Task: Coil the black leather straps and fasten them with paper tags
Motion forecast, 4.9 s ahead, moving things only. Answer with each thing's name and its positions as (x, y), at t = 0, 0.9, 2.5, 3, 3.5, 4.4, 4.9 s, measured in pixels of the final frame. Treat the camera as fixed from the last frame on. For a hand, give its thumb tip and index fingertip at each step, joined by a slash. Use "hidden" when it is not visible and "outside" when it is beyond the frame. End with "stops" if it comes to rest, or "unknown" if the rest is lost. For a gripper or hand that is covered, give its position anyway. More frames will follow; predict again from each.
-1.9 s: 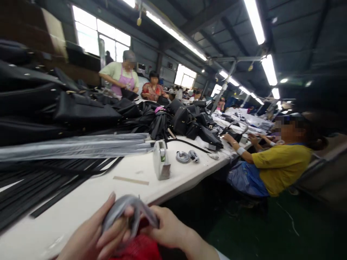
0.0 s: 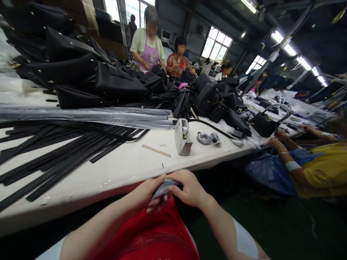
plastic-sleeved black leather strap: (164, 188) (159, 224) (162, 225) (163, 222) (165, 219) (157, 216) (161, 200)
brown and white paper tag: (156, 151) (152, 149) (167, 206) (169, 207) (170, 209) (162, 203) (163, 193)
left hand: (166, 175)/(166, 199) (166, 201)/(163, 211) (170, 206)/(164, 219) unknown
right hand: (171, 189)/(168, 180) (161, 159)/(161, 157) (167, 195)/(171, 204) unknown

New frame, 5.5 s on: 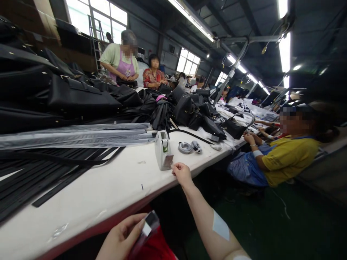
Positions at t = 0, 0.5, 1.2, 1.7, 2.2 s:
plastic-sleeved black leather strap: (145, 231) (136, 227) (132, 225) (176, 169) (175, 132)
brown and white paper tag: (146, 229) (137, 227) (132, 227) (177, 171) hidden
piece of clear tape: (172, 167) (143, 227) hidden hidden hidden
left hand: (145, 224)/(148, 226) (137, 219)/(140, 212) (128, 221)/(133, 216) (139, 227)/(142, 216) (125, 213)/(129, 207)
right hand: (171, 166)/(172, 171) (145, 223)/(150, 231) (132, 232)/(132, 239) (172, 173)/(176, 173) (186, 162)/(186, 160)

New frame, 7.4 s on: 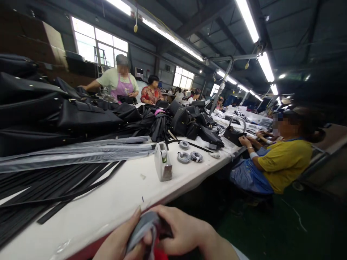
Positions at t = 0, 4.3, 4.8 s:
plastic-sleeved black leather strap: (145, 231) hidden (38, 253)
clear plastic bag: hidden (240, 153) (193, 193)
right hand: (157, 233)/(150, 210) (214, 164)/(214, 166) unknown

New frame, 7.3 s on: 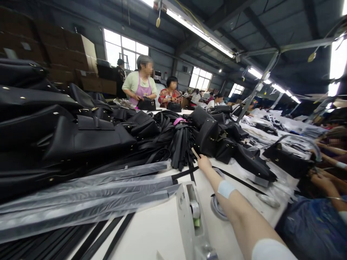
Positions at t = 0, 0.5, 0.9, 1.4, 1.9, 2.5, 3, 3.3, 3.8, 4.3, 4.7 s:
brown and white paper tag: (196, 154) (194, 166) outside hidden hidden outside hidden hidden hidden hidden hidden
left hand: (115, 215)/(122, 202) outside outside unknown
right hand: (197, 158)/(199, 157) (195, 184)/(190, 186) unknown

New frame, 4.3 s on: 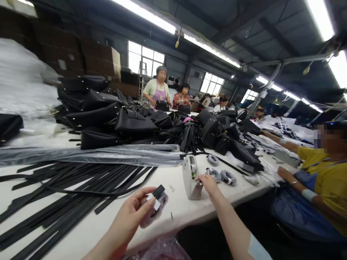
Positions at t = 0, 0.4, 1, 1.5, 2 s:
plastic-sleeved black leather strap: (154, 207) (156, 204) (162, 209) (162, 209) (159, 199)
brown and white paper tag: (154, 202) (157, 201) (162, 207) (161, 214) hidden
piece of clear tape: hidden (200, 196) (166, 211) hidden hidden
left hand: (157, 197)/(156, 190) (160, 196)/(158, 190) (165, 206)/(165, 199) (160, 207)/(163, 203) (162, 209)/(161, 201)
right hand: (198, 170)/(196, 178) (199, 194)/(199, 202) (166, 212)/(167, 223) (160, 215)/(158, 227) (172, 223)/(171, 225)

